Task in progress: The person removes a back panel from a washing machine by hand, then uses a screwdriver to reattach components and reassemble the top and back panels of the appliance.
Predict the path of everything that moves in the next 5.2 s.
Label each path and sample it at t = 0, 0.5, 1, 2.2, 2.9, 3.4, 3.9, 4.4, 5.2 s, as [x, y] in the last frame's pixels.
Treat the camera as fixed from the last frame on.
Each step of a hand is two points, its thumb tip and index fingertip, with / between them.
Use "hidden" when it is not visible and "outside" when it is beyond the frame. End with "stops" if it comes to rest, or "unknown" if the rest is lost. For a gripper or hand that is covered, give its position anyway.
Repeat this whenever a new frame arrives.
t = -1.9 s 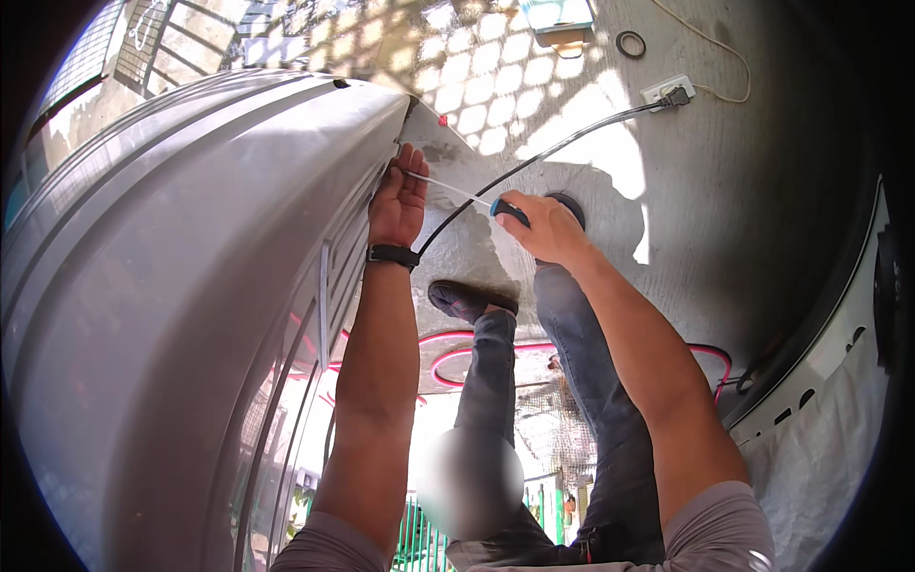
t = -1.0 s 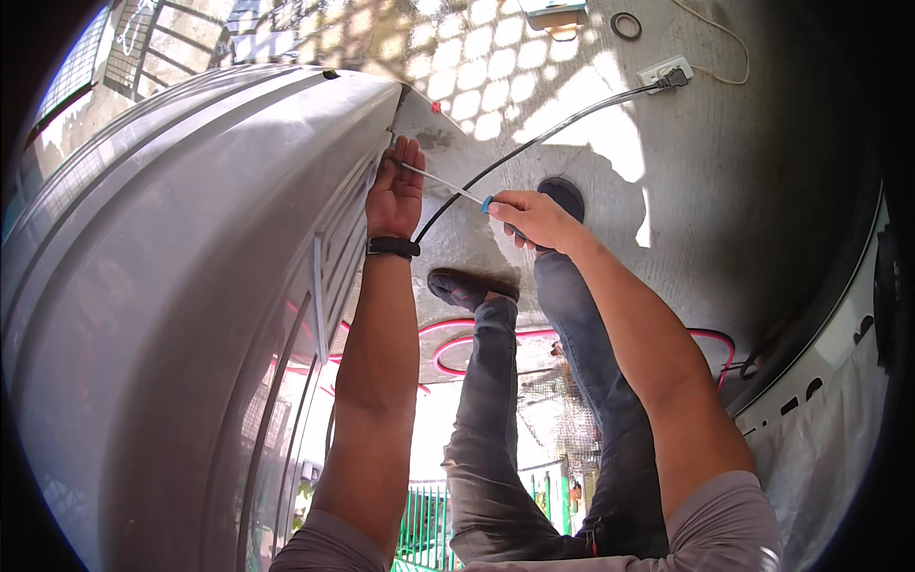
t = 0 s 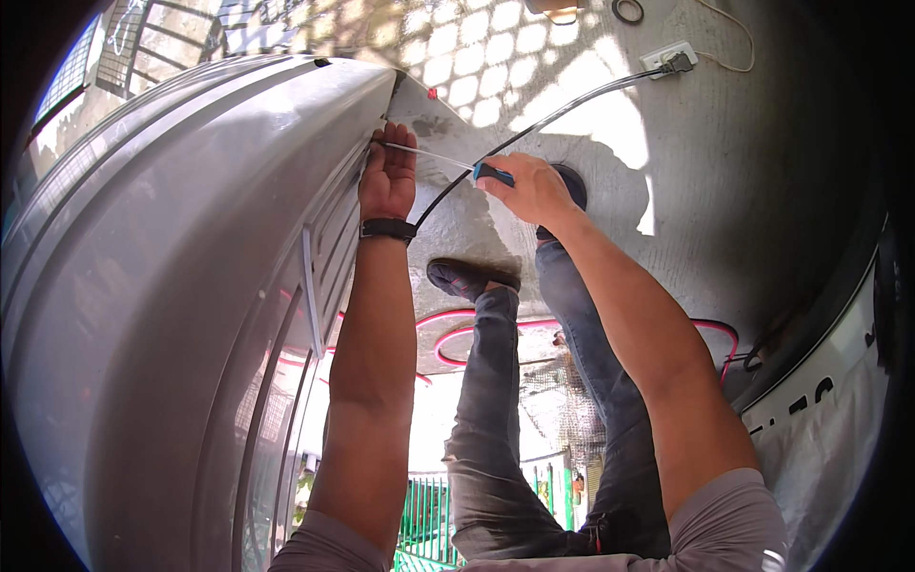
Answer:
left hand: [371, 143]/[377, 132] [385, 141]/[392, 131] [391, 136]/[400, 140] [390, 131]/[398, 135] [389, 155]/[391, 146] [392, 133]/[400, 139] [390, 137]/[401, 137] [401, 154]/[404, 152] [414, 191]/[397, 178]
right hand: [483, 183]/[489, 163] [476, 161]/[482, 160] [486, 161]/[491, 166] [495, 175]/[505, 152] [494, 154]/[500, 156] [485, 173]/[486, 162] [484, 194]/[491, 168] [484, 193]/[491, 174] [501, 172]/[499, 148]

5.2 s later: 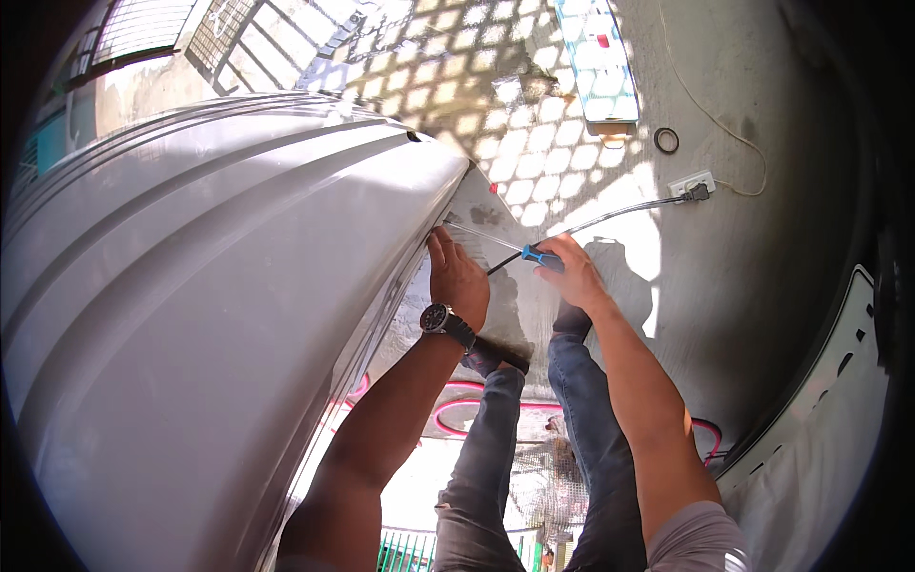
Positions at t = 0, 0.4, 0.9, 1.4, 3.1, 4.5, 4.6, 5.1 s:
blue and black screwdriver: [528, 253] [525, 240] [532, 239] [528, 238] [517, 249] [547, 234] [549, 272] [455, 349]
left hand: [469, 271]/[456, 256] [472, 264]/[460, 251] [473, 264]/[461, 251] [468, 269]/[457, 259] [460, 219]/[470, 222] [407, 322]/[409, 314] [399, 321]/[401, 314] [398, 317]/[396, 310]
right hand: [541, 270]/[544, 249] [539, 254]/[542, 237] [541, 253]/[545, 236] [535, 249]/[540, 234] [537, 255]/[543, 250] [555, 243]/[562, 228] [556, 286]/[560, 270] [462, 358]/[467, 349]

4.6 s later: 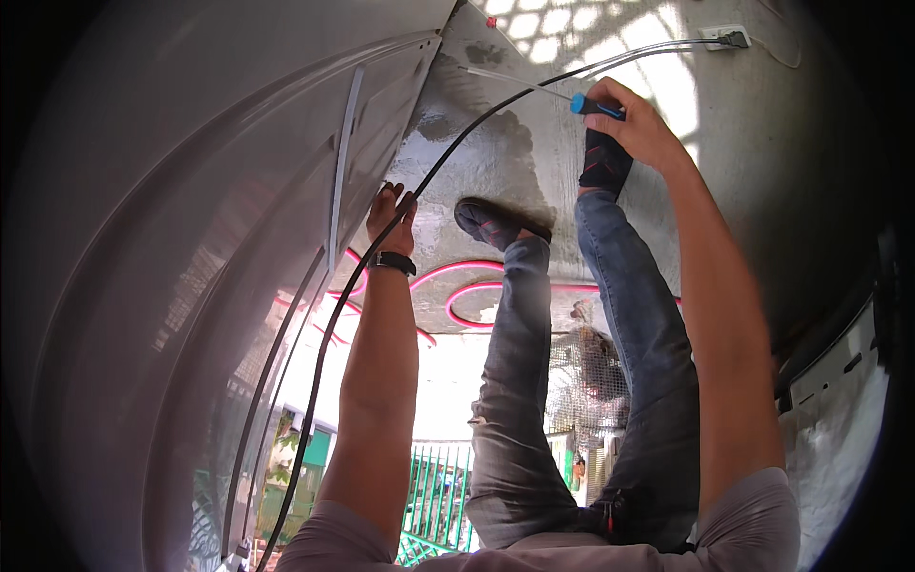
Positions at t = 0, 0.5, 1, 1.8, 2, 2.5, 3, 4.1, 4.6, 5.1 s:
blue and black screwdriver: [578, 103] [463, 218] [463, 212] [454, 211] [454, 214] [453, 215] [453, 217] [448, 216] [450, 222] [494, 215]
left hand: [390, 192]/[392, 185] [388, 188]/[384, 181] [394, 184]/[388, 178] [386, 181]/[387, 181] [385, 186]/[381, 181] [382, 187]/[374, 181] [383, 193]/[371, 184] [388, 183]/[388, 182] [382, 190]/[383, 186] [380, 181]/[381, 178]
right hand: [589, 118]/[591, 101] [473, 228]/[478, 217] [468, 224]/[473, 210] [462, 224]/[473, 209] [457, 223]/[464, 230] [454, 217]/[464, 227] [451, 228]/[461, 228] [444, 223]/[456, 219] [445, 232]/[450, 216] [491, 225]/[497, 208]

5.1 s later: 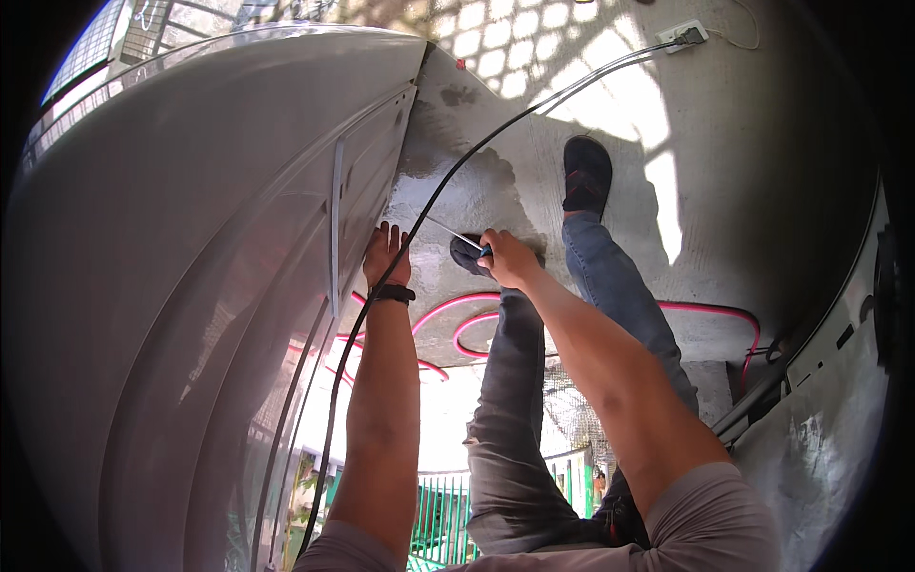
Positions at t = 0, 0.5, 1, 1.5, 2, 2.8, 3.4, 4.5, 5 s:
blue and black screwdriver: [483, 250] [580, 280] [630, 335] outside hidden hidden [223, 536] [211, 528] [220, 530]
gray top-loading washing machine: [214, 293] [214, 293] [214, 293] [214, 293] [214, 293] [214, 293] [116, 321] [85, 389] [83, 408]
black power cord with plug: [457, 164] [457, 164] [457, 164] [457, 164] [457, 164] [474, 165] outside stops
left hand: [377, 229]/[378, 226] [457, 313]/[425, 288] outside outside [216, 567]/[209, 552] [219, 539]/[212, 536] [227, 538]/[215, 529] [222, 529]/[209, 527] [222, 536]/[217, 523]
right hand: [482, 260]/[485, 243] [559, 253]/[568, 240] [624, 309]/[627, 293] outside [615, 87]/[623, 74] [622, 18]/[629, 11] unknown

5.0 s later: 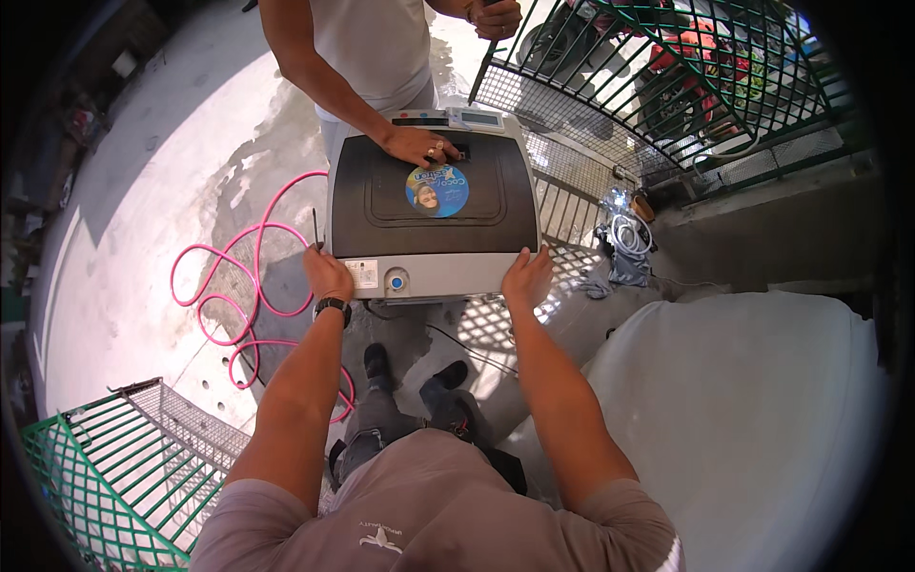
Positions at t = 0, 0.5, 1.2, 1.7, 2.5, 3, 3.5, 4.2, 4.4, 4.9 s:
blue and black screwdriver: [317, 246] [319, 246] [328, 246] [326, 250] [315, 256] hidden hidden [303, 272] stops
dark washer lid with round blue sticker: [433, 194] [433, 194] [433, 194] [433, 194] [417, 191] [437, 187] [449, 237] [442, 159] [431, 180] [431, 193]
thin roll of tape: [456, 153] [456, 153] [456, 153] [444, 153] [420, 120] [450, 176] [440, 235] [426, 98] [420, 109] [427, 126]
left hand: [325, 250]/[318, 243] [329, 244]/[321, 249] [336, 244]/[325, 247] [335, 249]/[324, 251] [323, 256]/[321, 263] [310, 264]/[315, 273] [315, 271]/[315, 280] [307, 268]/[309, 277] stops
right hand: [524, 248]/[546, 244] [503, 253]/[543, 242] [507, 248]/[547, 241] [443, 161]/[444, 152] [434, 135]/[417, 117] [462, 201]/[428, 163] [457, 260]/[426, 231] [437, 125]/[420, 89] [435, 133]/[416, 106] [431, 146]/[423, 126]

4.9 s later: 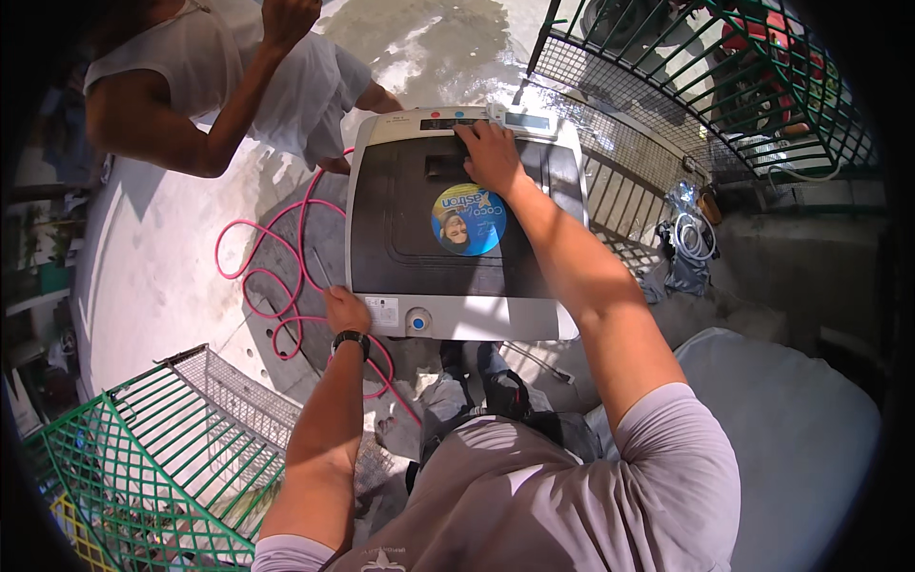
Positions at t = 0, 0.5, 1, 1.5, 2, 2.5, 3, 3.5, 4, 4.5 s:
blue and black screwdriver: [330, 286] [330, 283] [337, 275] [339, 269] [334, 265] [331, 263] [342, 265] [346, 432] [358, 396] [439, 419]
thin roll of tape: [465, 127] [462, 166] stops
left hand: [335, 284]/[340, 290] [334, 281]/[339, 286] [340, 275]/[346, 281] [343, 271]/[348, 274] [340, 267]/[346, 270] [335, 266]/[344, 267] [343, 267]/[347, 269] [352, 434]/[351, 433] [362, 396]/[361, 392] [438, 425]/[438, 413]
right hand: [469, 153]/[459, 130] [459, 183]/[458, 164] [510, 313]/[518, 289] [511, 311]/[520, 284] [507, 309]/[520, 282] [504, 308]/[520, 279] [512, 309]/[527, 279] [504, 304]/[520, 273] [497, 363]/[511, 336] [452, 430]/[457, 420]

